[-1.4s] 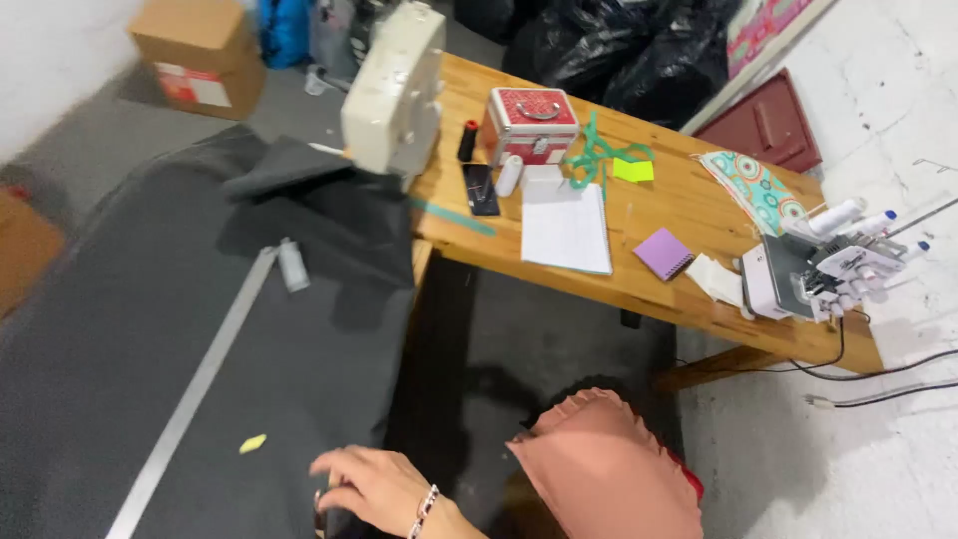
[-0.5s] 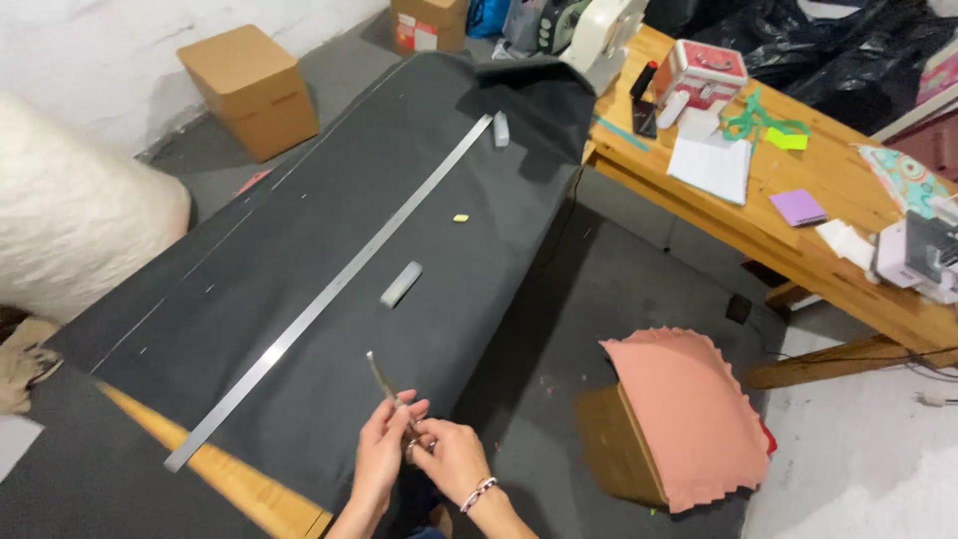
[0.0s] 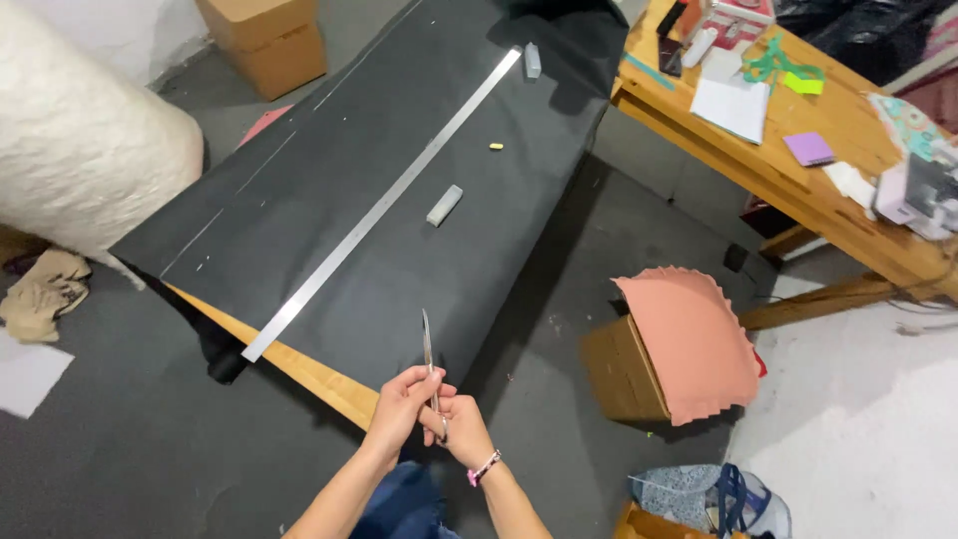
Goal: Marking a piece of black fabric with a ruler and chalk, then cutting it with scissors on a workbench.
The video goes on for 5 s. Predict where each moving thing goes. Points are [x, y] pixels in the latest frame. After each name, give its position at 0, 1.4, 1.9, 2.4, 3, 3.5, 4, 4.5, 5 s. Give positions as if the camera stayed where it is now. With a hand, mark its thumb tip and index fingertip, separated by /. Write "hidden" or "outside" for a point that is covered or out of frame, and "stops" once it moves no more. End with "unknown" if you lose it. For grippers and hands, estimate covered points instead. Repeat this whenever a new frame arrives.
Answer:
metal scissors: [431, 374] [121, 322] [128, 312] [140, 306] [137, 304] [138, 305] [137, 299] [136, 289] [150, 272]
black fabric: [389, 195] [387, 237] [370, 270] [365, 271] [369, 270] [370, 272] [372, 273] [371, 274] [371, 262]
left hand: [439, 371]/[448, 380] [137, 263]/[128, 269] [137, 262]/[123, 269] [129, 258]/[120, 265] [130, 258]/[119, 264] [133, 262]/[121, 268] [134, 266]/[122, 271] [133, 264]/[124, 271] [117, 248]/[119, 265]
right hand: [428, 423]/[429, 440] [83, 347]/[102, 360] [82, 324]/[79, 341] [96, 316]/[99, 340] [95, 314]/[95, 339] [94, 317]/[98, 341] [92, 309]/[91, 334] [97, 296]/[93, 321] [107, 279]/[107, 307]

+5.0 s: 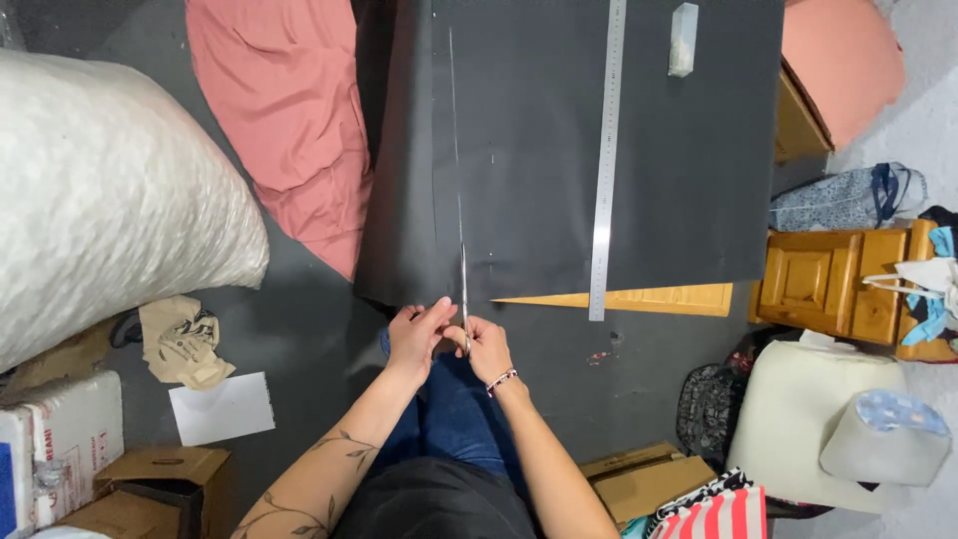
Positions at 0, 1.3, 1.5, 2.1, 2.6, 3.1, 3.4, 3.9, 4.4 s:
metal scissors: [464, 295] [463, 265] [463, 250] [462, 233] [461, 219] [462, 199] [458, 172] [455, 143] [453, 119]
black fabric: [569, 150] [573, 138] [571, 135] [578, 129] [581, 119] [578, 108] [577, 105] [576, 97] [575, 94]
left hand: [452, 296]/[427, 305] [446, 307]/[425, 315] [446, 307]/[424, 315] [449, 311]/[427, 317] [449, 313]/[429, 317] [451, 310]/[433, 309] [448, 309]/[449, 314] stops
right hand: [440, 325]/[463, 348] [438, 296]/[460, 319] [441, 281]/[465, 304] [439, 260]/[464, 286] [439, 248]/[468, 271] [439, 230]/[467, 252] [438, 194]/[473, 219] [435, 168]/[472, 192] [434, 143]/[471, 169]

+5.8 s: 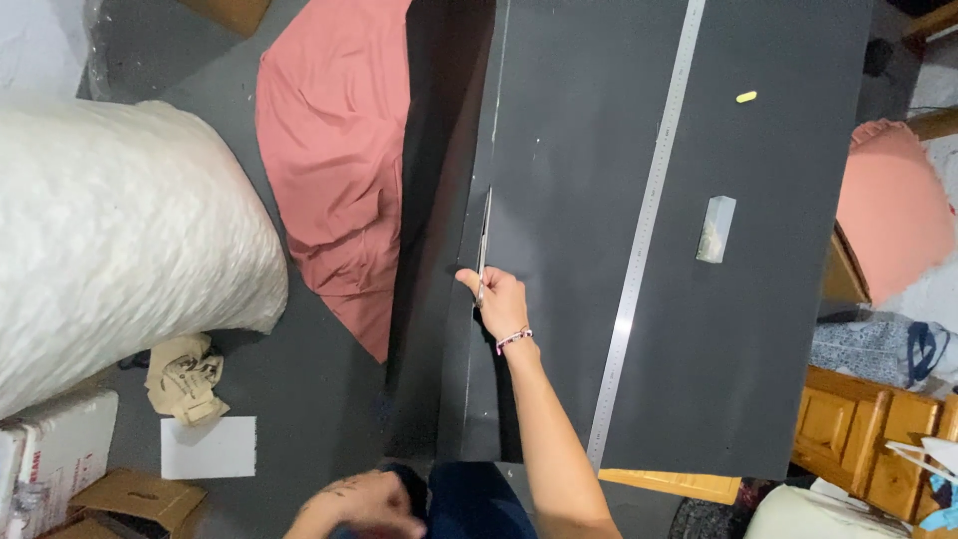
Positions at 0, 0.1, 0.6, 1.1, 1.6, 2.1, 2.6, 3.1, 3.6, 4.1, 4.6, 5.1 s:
metal scissors: [484, 249] [483, 246] [486, 230] [486, 215] [487, 203] [488, 181] [491, 154] [493, 135] [495, 117] [498, 97] [498, 85] [503, 55]
black fabric: [621, 240] [621, 240] [623, 226] [620, 211] [620, 199] [620, 192] [623, 191] [625, 184] [624, 153] [628, 136] stops
left hand: [420, 523]/[394, 530] [404, 437]/[386, 444] [427, 321]/[417, 295] [416, 324]/[415, 304] [418, 339]/[411, 307] [414, 342]/[407, 314] [416, 341]/[410, 313] [416, 339]/[413, 314] [467, 100]/[469, 98] [486, 72]/[484, 83] [483, 74]/[483, 81] [475, 76]/[481, 88]
right hand: [457, 269]/[488, 297] [455, 269]/[490, 296] [458, 255]/[482, 286] [460, 241]/[499, 266] [461, 222]/[500, 248] [460, 200]/[496, 231] [463, 172]/[500, 205] [466, 150]/[501, 186] [468, 134]/[488, 175] [468, 113]/[488, 154] [469, 101]/[486, 144] [478, 66]/[484, 110]

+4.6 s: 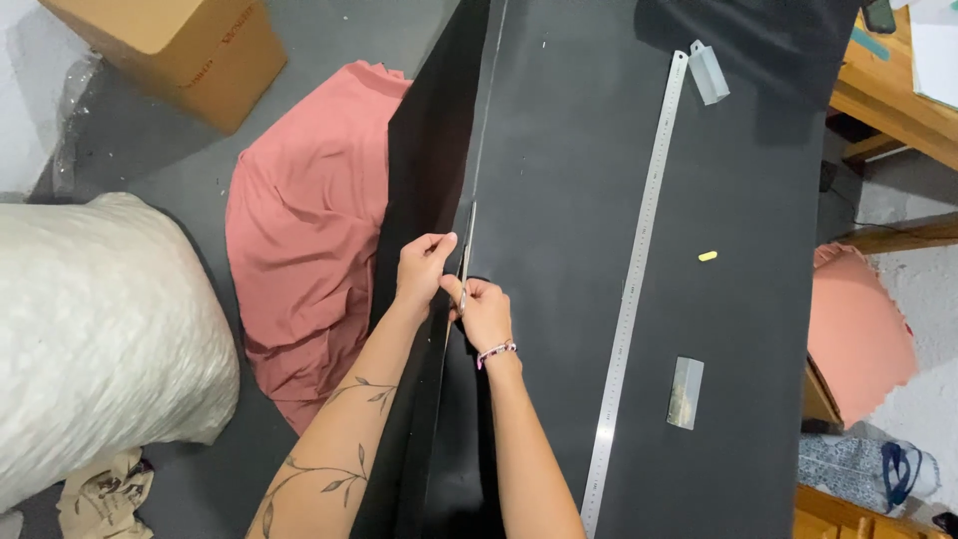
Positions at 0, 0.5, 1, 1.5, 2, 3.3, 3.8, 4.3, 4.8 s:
metal scissors: [467, 259] [473, 231] [473, 248] [766, 441] [697, 519] outside [694, 432] [702, 305] [690, 342]
black fabric: [602, 296] [603, 294] [606, 303] [640, 328] [622, 413] [569, 500] [604, 479] [664, 351] [664, 351]
clear plastic pin case: [686, 392] [686, 392] [686, 392] [686, 392] [686, 392] outside [669, 434] [672, 310] [669, 326]
clear plastic case lid: [708, 73] [708, 73] [708, 73] [708, 73] [708, 73] [708, 73] [708, 73] [708, 73] [640, 282]
left hand: [455, 236]/[455, 238] [447, 237]/[452, 244] [449, 236]/[449, 239] [454, 286]/[439, 270] [425, 367]/[415, 357] [374, 505]/[361, 477] [491, 452]/[493, 417] [654, 291]/[680, 269] [657, 305]/[674, 299]
right hand: [436, 276]/[453, 314] [447, 242]/[453, 280] [446, 265]/[459, 300] [720, 421]/[738, 427] [670, 526]/outside outside [659, 450]/[685, 477] [671, 333]/[698, 337] [664, 339]/[690, 351]

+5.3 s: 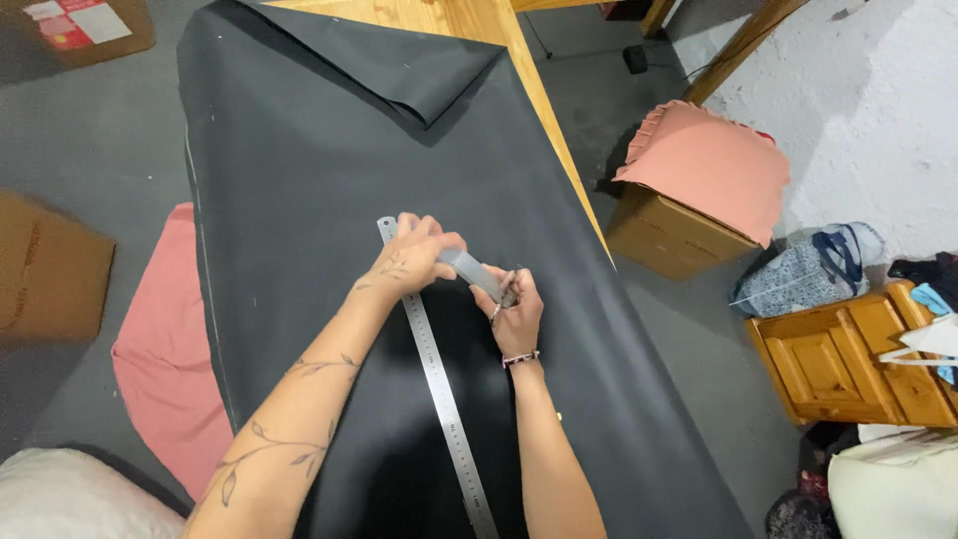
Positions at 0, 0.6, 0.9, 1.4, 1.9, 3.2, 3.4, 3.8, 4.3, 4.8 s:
metal scissors: [506, 292] [493, 303] [517, 282] [553, 300] [616, 361] outside outside outside outside outside
black fabric: [419, 299] [419, 299] [419, 299] [432, 323] [445, 337] [394, 453] [395, 452] [387, 412] [354, 411] [351, 396]
clear plastic pin case: [486, 284] [472, 287] [485, 289] [530, 327] stops
clear plastic case lid: [457, 260] [449, 277] [464, 276] [511, 303] stops
left hand: [455, 276]/[460, 256] [458, 302]/[464, 277] [466, 310]/[492, 271] [377, 352]/[333, 309] [402, 354]/[358, 310] outside outside outside stops
right hand: [466, 283]/[497, 290] [456, 296]/[489, 297] [473, 282]/[493, 275] [535, 320]/[566, 319] [593, 390]/[625, 408] outside outside outside outside outside

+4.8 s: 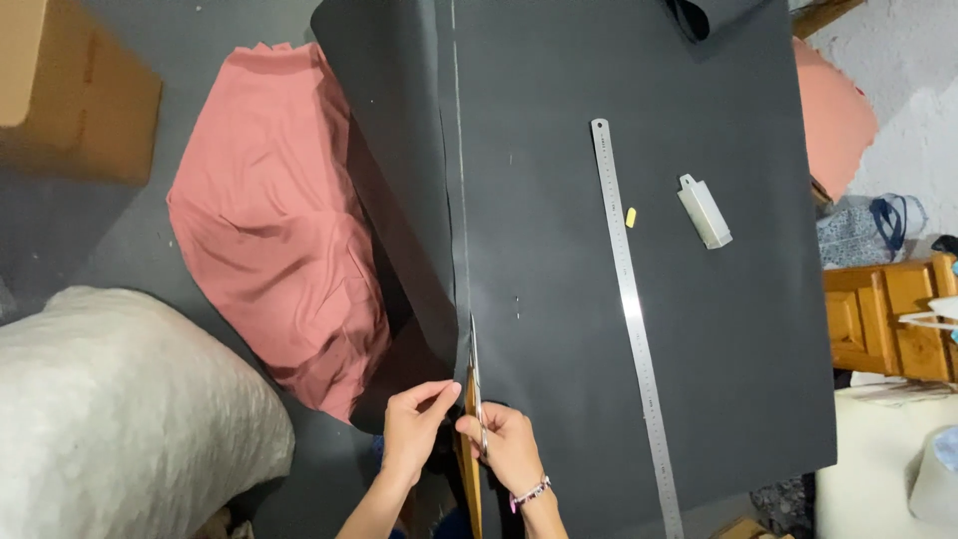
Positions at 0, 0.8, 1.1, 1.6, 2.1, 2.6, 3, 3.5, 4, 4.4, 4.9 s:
metal scissors: [477, 386] [472, 374] [475, 354] [475, 338] [473, 312] [475, 291] [478, 270] [478, 241] [472, 231] [472, 229] [476, 203]
black fabric: [606, 255] [607, 267] [617, 261] [619, 257] [620, 262] [619, 243] [624, 221] [626, 216] [630, 201] [626, 182] [623, 170]
left hand: [457, 386]/[459, 383] [457, 397]/[460, 387] [458, 393]/[465, 394] [459, 396]/[464, 388] [462, 396]/[463, 391] [463, 394]/[465, 391] [464, 393]/[465, 389] [465, 393]/[467, 399] [426, 217]/[415, 204] [441, 203]/[427, 195] [462, 236]/[442, 201]
right hand: [453, 415]/[484, 445] [447, 401]/[473, 437] [454, 384]/[479, 416] [448, 361]/[480, 397] [449, 334]/[475, 376] [450, 311]/[478, 355] [453, 285]/[482, 330] [455, 261]/[481, 304] [445, 253]/[465, 292] [448, 250]/[468, 285] [456, 229]/[477, 257]

